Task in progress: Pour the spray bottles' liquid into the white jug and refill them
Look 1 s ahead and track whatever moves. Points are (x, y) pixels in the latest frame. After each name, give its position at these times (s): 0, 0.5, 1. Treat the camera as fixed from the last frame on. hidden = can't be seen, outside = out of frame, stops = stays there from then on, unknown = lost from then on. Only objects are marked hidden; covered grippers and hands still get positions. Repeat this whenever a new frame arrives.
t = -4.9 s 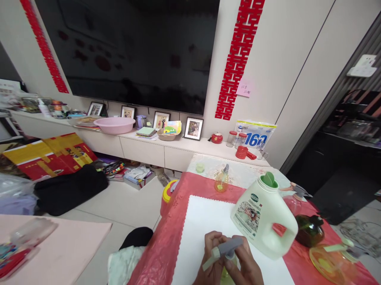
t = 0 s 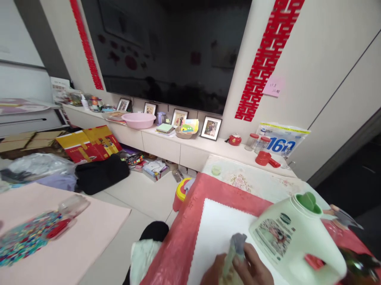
grey and green spray head: hidden (243, 248) (285, 229)

